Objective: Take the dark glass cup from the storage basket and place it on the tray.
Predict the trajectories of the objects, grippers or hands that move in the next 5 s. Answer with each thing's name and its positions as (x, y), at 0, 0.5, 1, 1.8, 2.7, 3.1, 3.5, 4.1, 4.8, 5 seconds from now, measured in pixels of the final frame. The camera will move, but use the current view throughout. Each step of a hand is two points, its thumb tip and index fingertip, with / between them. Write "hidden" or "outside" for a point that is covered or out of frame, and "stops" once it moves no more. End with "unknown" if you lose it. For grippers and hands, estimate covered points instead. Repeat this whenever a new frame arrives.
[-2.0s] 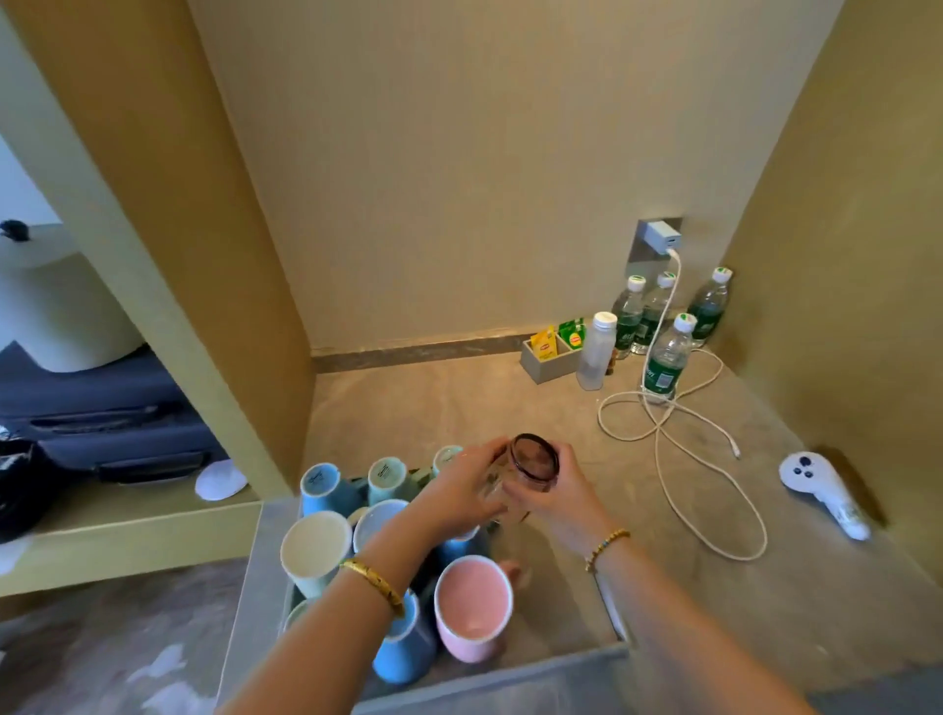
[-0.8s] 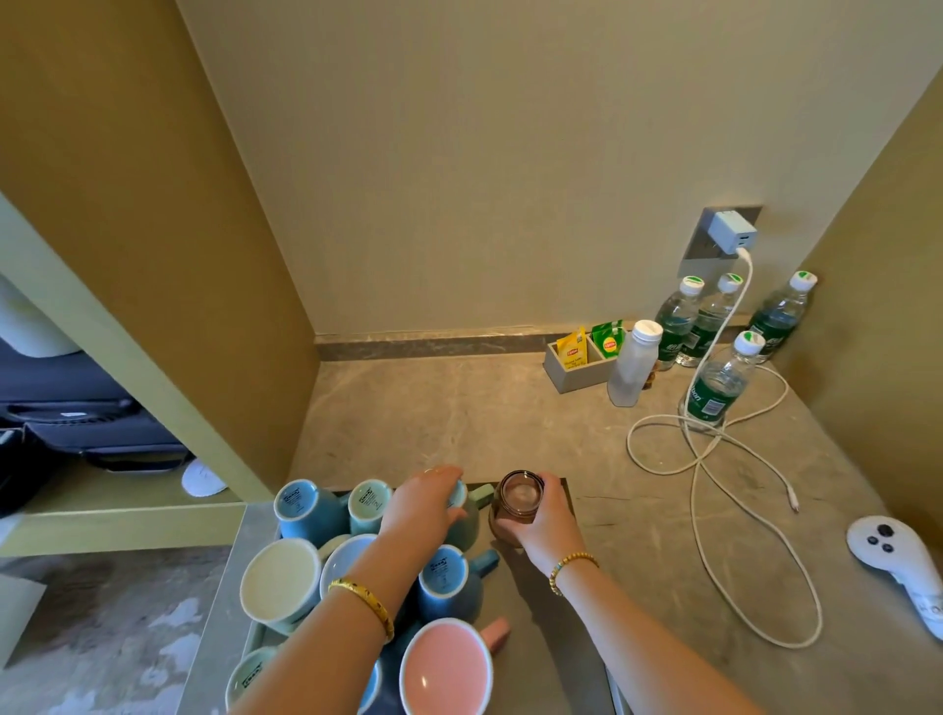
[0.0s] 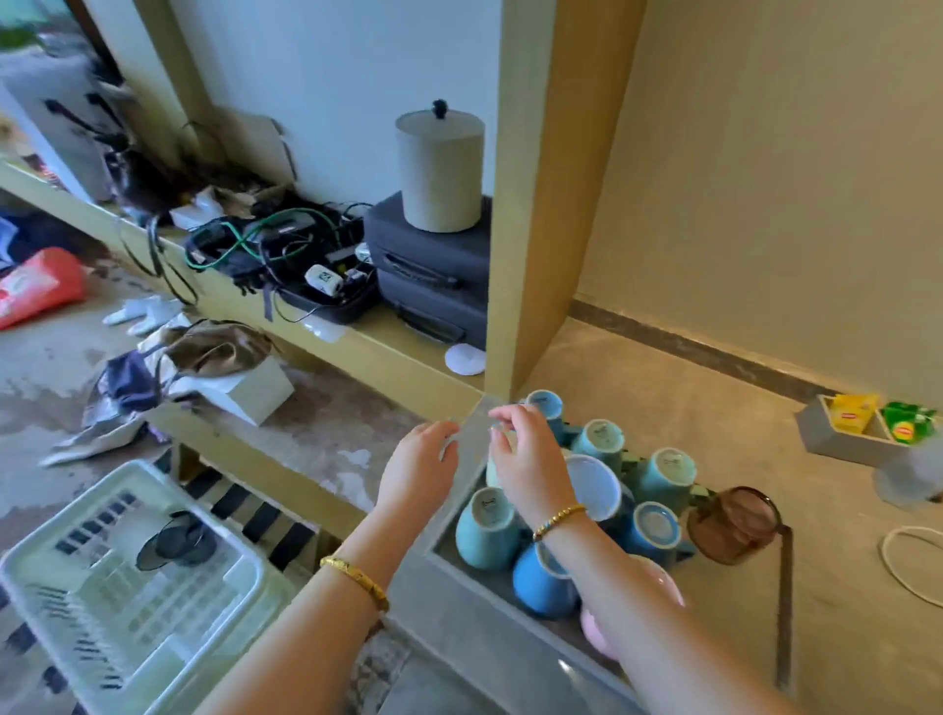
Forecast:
dark gray glass cup: (187, 540) (187, 540) (187, 540) (182, 551) (47, 499) (211, 412) (484, 411) (763, 526) (712, 568) (712, 570)
left hand: (449, 440)/(458, 424) (163, 549)/(169, 533) (102, 583)/(119, 562) (147, 564)/(154, 559) (39, 477)/(56, 490) (212, 438)/(194, 400) (483, 463)/(467, 388) (753, 563)/(767, 496) (697, 557)/(703, 545) (716, 575)/(713, 541)
right hand: (495, 432)/(489, 420) (183, 525)/(185, 515) (155, 558)/(163, 538) (186, 557)/(191, 557) (102, 478)/(79, 467) (192, 396)/(197, 388) (439, 423)/(486, 388) (735, 542)/(800, 510) (697, 592)/(739, 542) (705, 600)/(743, 554)

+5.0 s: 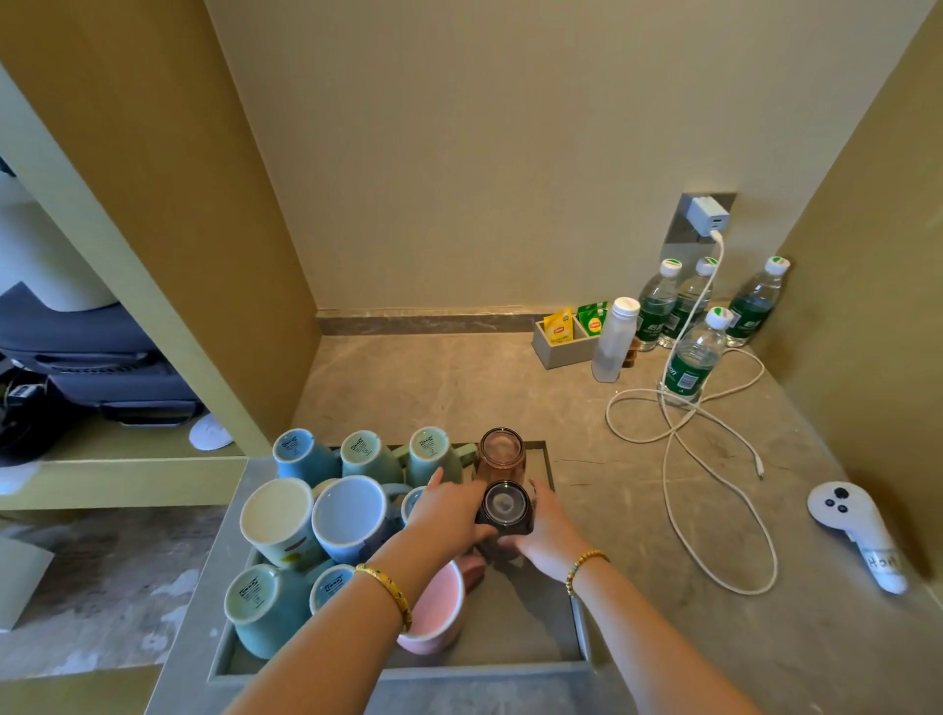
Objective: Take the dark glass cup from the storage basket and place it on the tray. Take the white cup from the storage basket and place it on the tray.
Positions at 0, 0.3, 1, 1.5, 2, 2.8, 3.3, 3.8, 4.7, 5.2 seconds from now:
white ribbed mug with black handle: outside outside outside outside outside outside outside outside (72, 558) (481, 556)
left hand: (492, 520)/(485, 490) (502, 523)/(494, 484) (375, 465)/(376, 451) outside outside outside outside outside (61, 584)/(14, 525) (494, 586)/(454, 494)
right hand: (494, 545)/(513, 486) (507, 547)/(514, 512) (435, 466)/(405, 447) outside outside outside outside outside (155, 516)/(153, 497) (549, 521)/(535, 510)

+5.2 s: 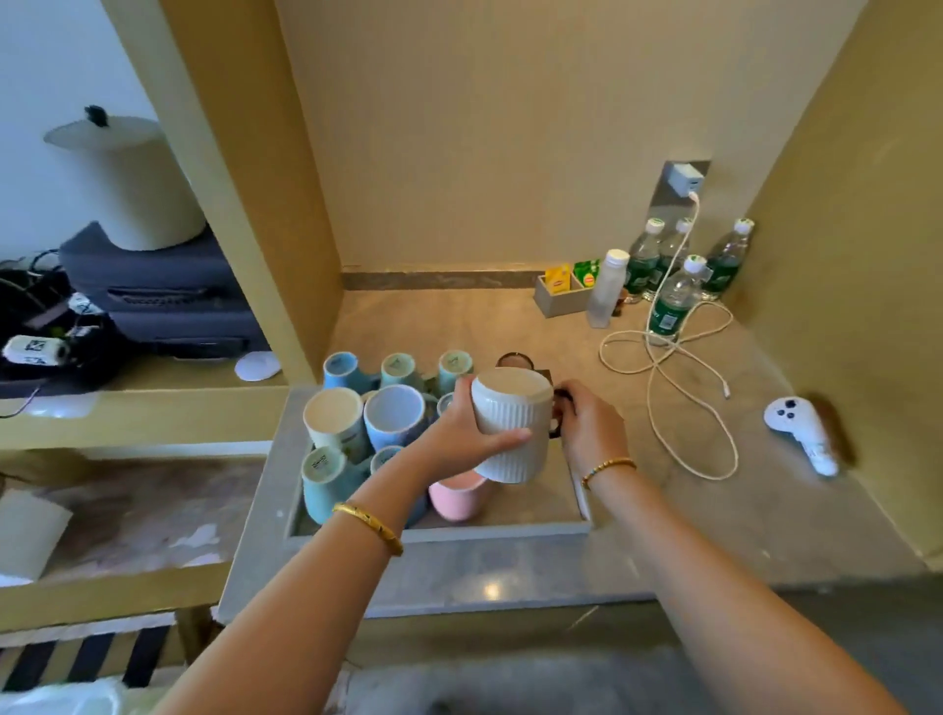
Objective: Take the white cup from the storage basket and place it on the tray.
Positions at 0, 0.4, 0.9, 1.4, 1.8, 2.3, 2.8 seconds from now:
white ribbed mug with black handle: (511, 423) (546, 458) (533, 471) stops
left hand: (526, 431)/(489, 377) (561, 476)/(550, 416) (543, 496)/(518, 430) (554, 493)/(515, 434) (554, 493)/(514, 439) (551, 491)/(519, 440) (543, 442)/(506, 410)
right hand: (563, 398)/(551, 393) (594, 433)/(579, 431) (576, 447)/(558, 442) (566, 445)/(547, 437) (561, 441)/(548, 439) (520, 405)/(522, 391) (530, 368)/(528, 371)

